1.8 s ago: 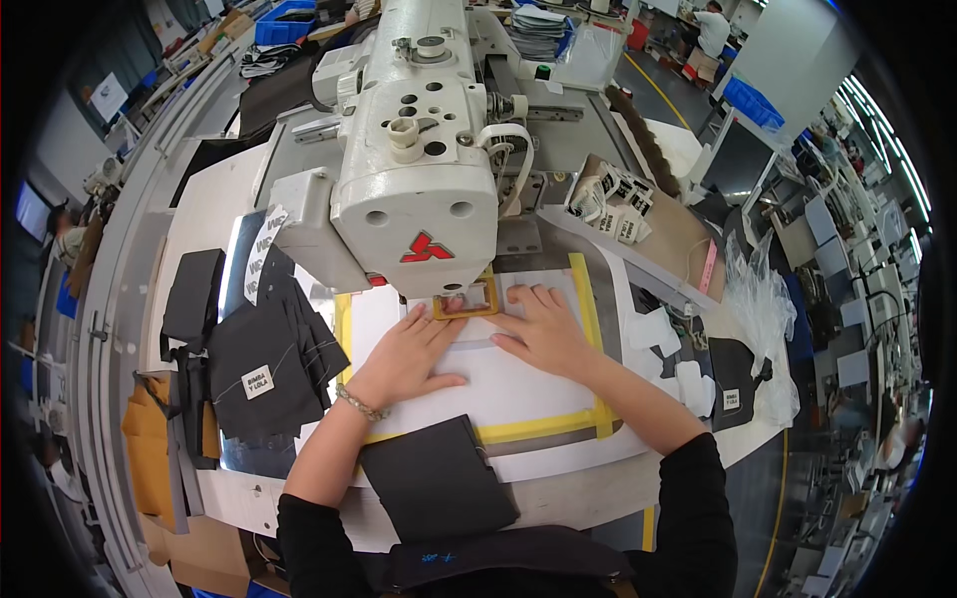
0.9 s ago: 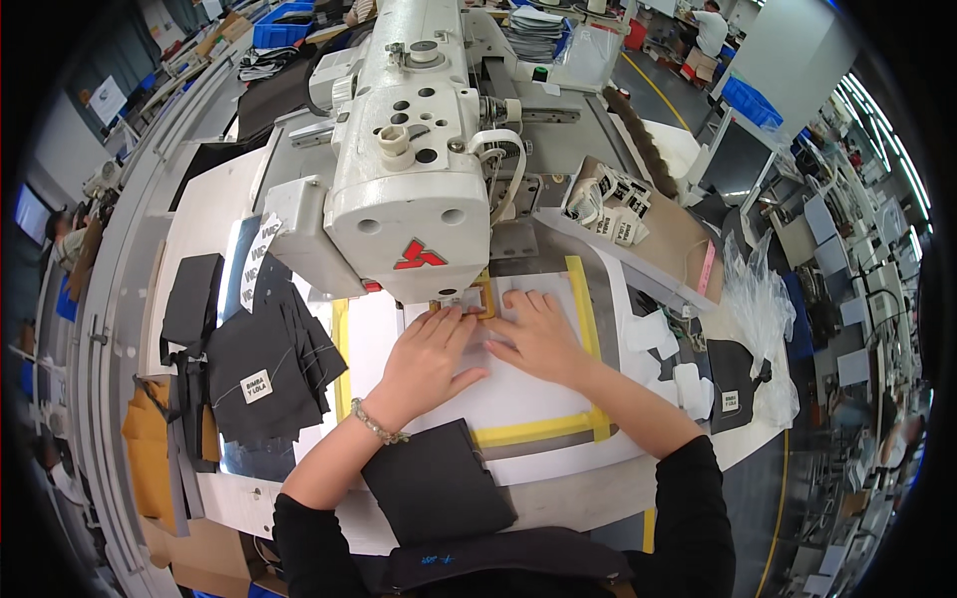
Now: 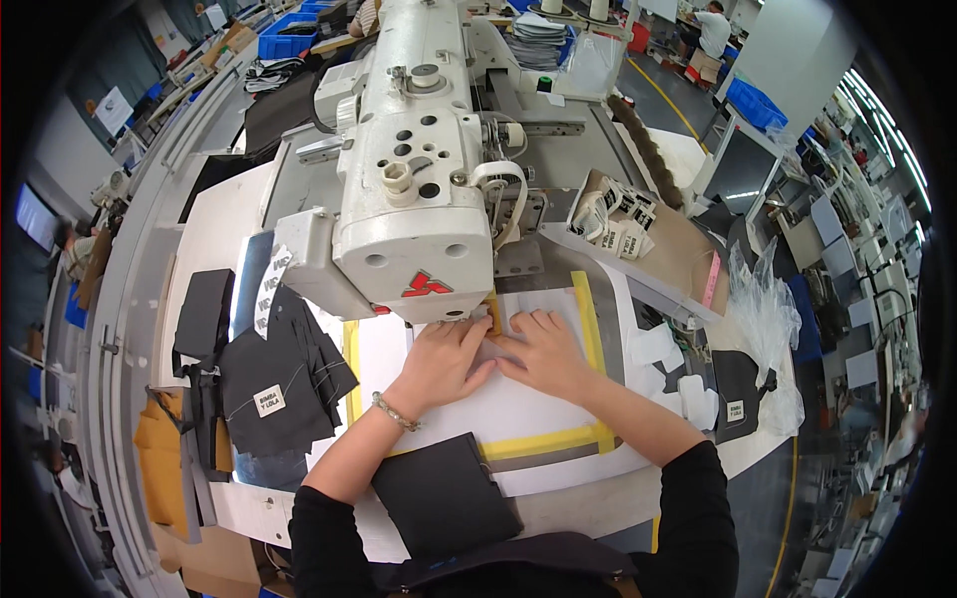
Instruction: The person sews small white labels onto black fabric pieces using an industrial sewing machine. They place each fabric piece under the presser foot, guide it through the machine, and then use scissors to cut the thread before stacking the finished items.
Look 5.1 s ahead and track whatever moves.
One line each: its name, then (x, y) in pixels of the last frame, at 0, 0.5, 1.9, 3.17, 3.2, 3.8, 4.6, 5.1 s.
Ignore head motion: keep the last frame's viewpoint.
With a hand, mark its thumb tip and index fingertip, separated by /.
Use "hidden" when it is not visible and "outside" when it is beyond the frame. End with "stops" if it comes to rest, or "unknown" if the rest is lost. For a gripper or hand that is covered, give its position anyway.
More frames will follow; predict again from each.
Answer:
black fabric piece: (446, 495) (446, 495) (442, 490) (546, 353) (545, 350) (467, 324) stops
left hand: (489, 364)/(486, 320) (475, 357)/(488, 320) (447, 479)/(459, 470) (484, 400)/(496, 388) (483, 398)/(495, 386) (428, 363)/(431, 349) (424, 376)/(415, 368) (425, 376)/(421, 363)
right hand: (499, 362)/(499, 341) (501, 361)/(502, 344) (520, 524)/(498, 520) (572, 397)/(580, 331) (572, 393)/(580, 327) (513, 363)/(502, 347) (527, 366)/(520, 353) (528, 367)/(525, 351)

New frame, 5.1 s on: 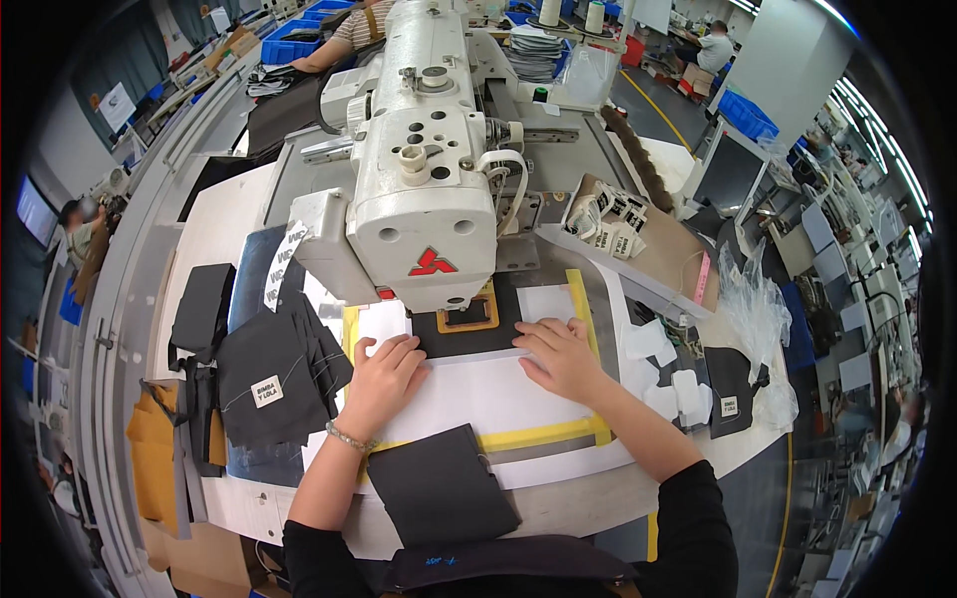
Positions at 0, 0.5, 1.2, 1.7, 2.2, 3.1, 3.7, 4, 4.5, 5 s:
small white printed label: hidden hidden hidden hidden hidden hidden (568, 323) (507, 430) (480, 385) (461, 315)
left hand: (423, 371)/(420, 357) (422, 370)/(418, 351) (419, 371)/(417, 351) (417, 369)/(417, 362) (414, 370)/(416, 364) (415, 369)/(413, 362) (432, 393)/(442, 388) (470, 436)/(491, 432) (461, 395)/(464, 390) (455, 348)/(457, 336)
right hand: (525, 363)/(522, 347) (530, 365)/(520, 351) (534, 360)/(520, 343) (524, 354)/(515, 333) (522, 351)/(515, 327) (616, 249)/(628, 249) (571, 321)/(572, 317) (495, 422)/(496, 421) (482, 394)/(481, 382) (475, 328)/(473, 320)

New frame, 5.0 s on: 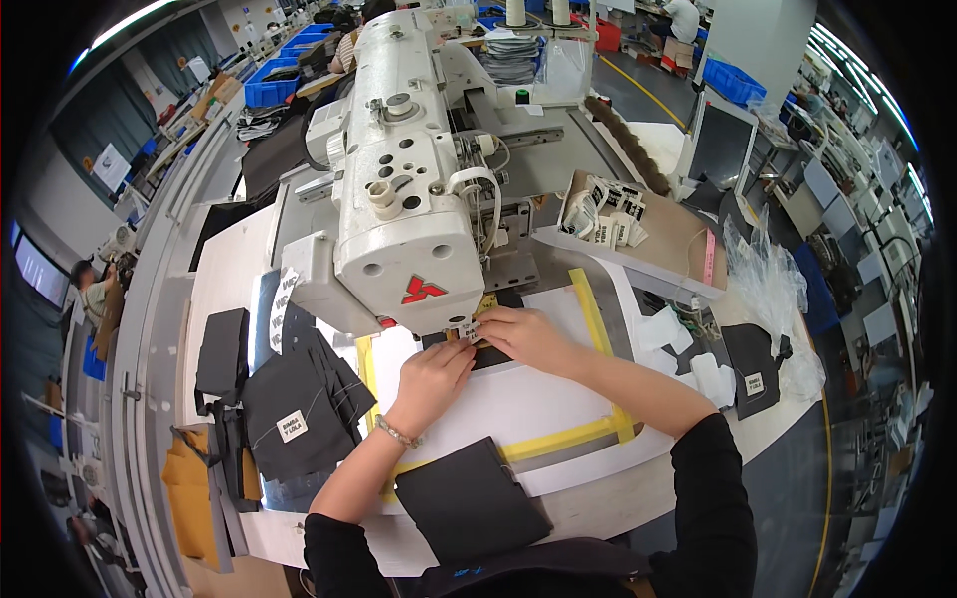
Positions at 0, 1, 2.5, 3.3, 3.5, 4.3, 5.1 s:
black fabric piece: (481, 347) (472, 345) (469, 350) (477, 350) (477, 349) (465, 337) (446, 353)
small white printed label: (471, 330) (472, 326) (472, 334) (470, 339) (470, 338) hidden (451, 337)
left hand: (469, 364)/(469, 351) (476, 391)/(469, 341) (473, 381)/(441, 334) (470, 384)/(438, 338) (470, 383)/(440, 337) (464, 367)/(436, 325) (435, 384)/(412, 344)
right hand: (487, 341)/(484, 334) (493, 382)/(481, 337) (508, 360)/(479, 340) (508, 363)/(474, 342) (508, 364)/(475, 342) (504, 344)/(477, 324) (495, 376)/(472, 354)

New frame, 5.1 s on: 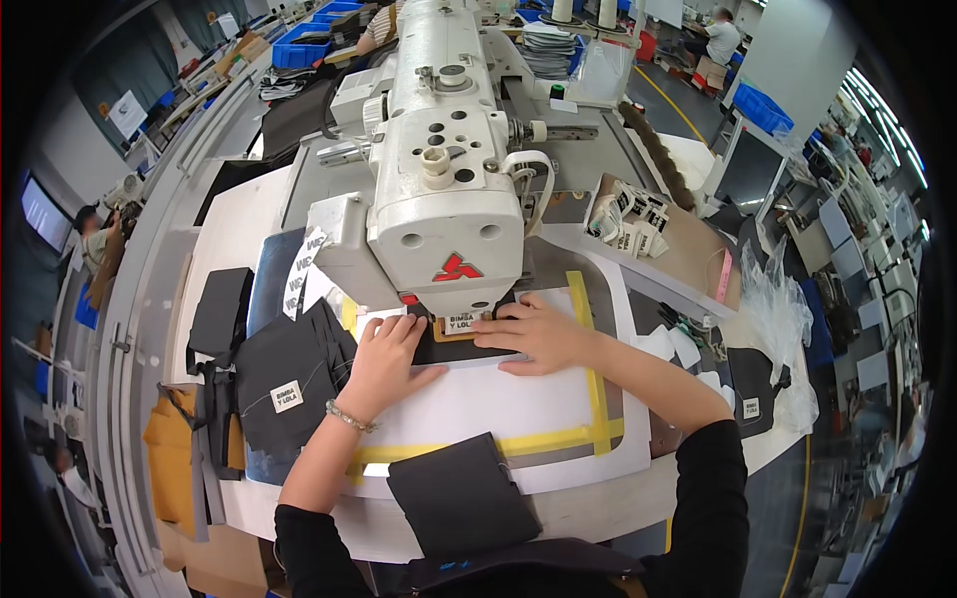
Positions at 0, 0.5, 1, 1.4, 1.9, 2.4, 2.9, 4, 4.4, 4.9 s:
black fabric piece: (461, 338) (467, 339) (473, 339) (474, 340) (471, 339) (473, 321) (460, 320) (489, 387) (494, 391) (444, 441)
small white printed label: (462, 321) (469, 322) (474, 322) (475, 322) (471, 320) hidden hidden (492, 408) (495, 414) (467, 443)
green-handled thread snips: (682, 321) (682, 321) (682, 321) (682, 321) (682, 321) (682, 321) (682, 321) (682, 321) (672, 315) (649, 321)
left hand: (439, 368)/(420, 323) (448, 354)/(459, 330) (452, 346)/(464, 329) (454, 344)/(471, 328) (452, 344)/(471, 329) (444, 327)/(462, 312) (417, 342)/(417, 314) (446, 451)/(458, 436) (442, 465)/(457, 450) (472, 503)/(489, 494)
right hand: (501, 367)/(481, 342) (503, 363)/(491, 338) (503, 358)/(494, 338) (508, 356)/(499, 336) (519, 345)/(508, 329) (510, 326)/(502, 312) (507, 331)/(501, 318) (559, 429)/(553, 423) (664, 321)/(672, 313) (645, 314)/(651, 309)

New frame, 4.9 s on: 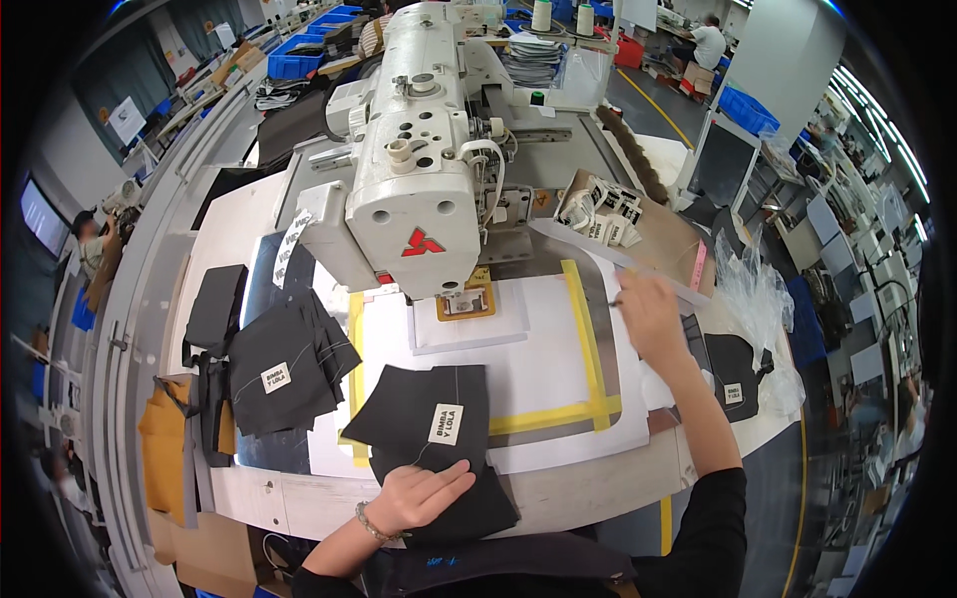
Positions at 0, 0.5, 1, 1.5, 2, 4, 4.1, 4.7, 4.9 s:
black fabric piece: (423, 422) (432, 426) (423, 420) (306, 330) (284, 362) stops
small white printed label: (446, 425) (455, 426) (392, 387) (316, 332) (283, 376) stops
green-handled thread snips: (619, 303) (479, 351) (495, 335) (585, 305) (605, 327) stops
thin white backing patch: hidden hidden hidden hidden hidden (498, 372) (497, 373) (479, 344) (487, 336)
left hand: (450, 484)/(466, 473) (460, 487)/(479, 474) (401, 429)/(399, 419) (270, 365)/(270, 363) (258, 410)/(255, 418) (483, 371)/(482, 356) (482, 370)/(481, 358) (468, 376)/(472, 351) (465, 376)/(469, 342)
right hand: (618, 300)/(623, 294) (490, 360)/(476, 342) (498, 347)/(495, 329) (579, 312)/(582, 294) (607, 335)/(612, 311) (502, 378)/(515, 376) (503, 378)/(515, 376) (602, 297)/(612, 286) (520, 370)/(513, 342)

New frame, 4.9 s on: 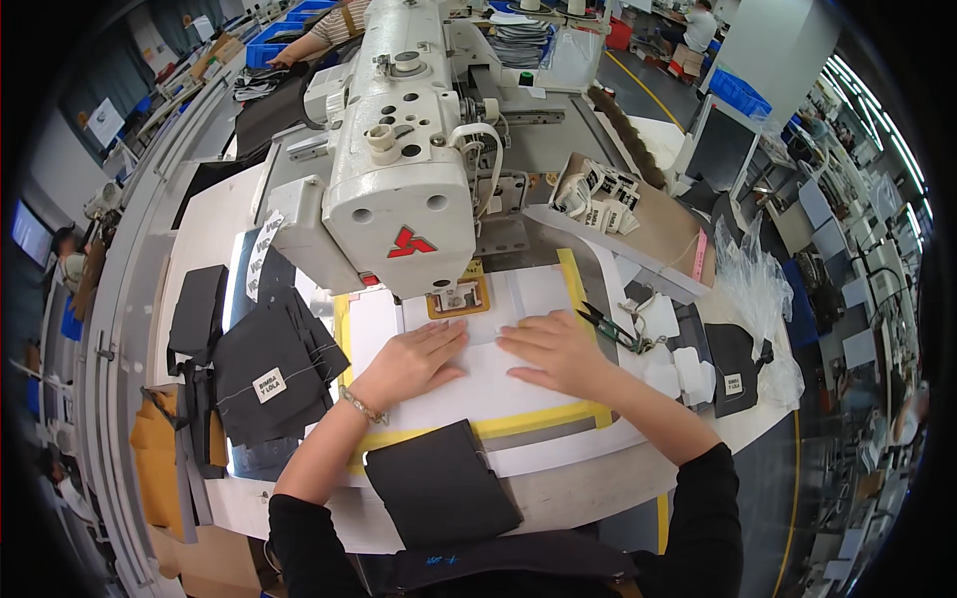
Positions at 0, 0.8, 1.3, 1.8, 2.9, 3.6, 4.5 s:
thin white backing patch: (480, 332) (454, 301) (463, 297) (466, 296) (466, 294) (457, 299) (457, 299)
left hand: (458, 374)/(461, 338) (451, 375)/(438, 318) (477, 360)/(466, 307) (487, 356)/(472, 304) (468, 343)/(469, 306) (438, 448)/(437, 447) (421, 448)/(428, 437)
right hand: (516, 367)/(508, 338) (479, 369)/(469, 322) (484, 366)/(473, 329) (485, 367)/(473, 332) (479, 370)/(473, 334) (487, 357)/(480, 336) (487, 494)/(453, 479)

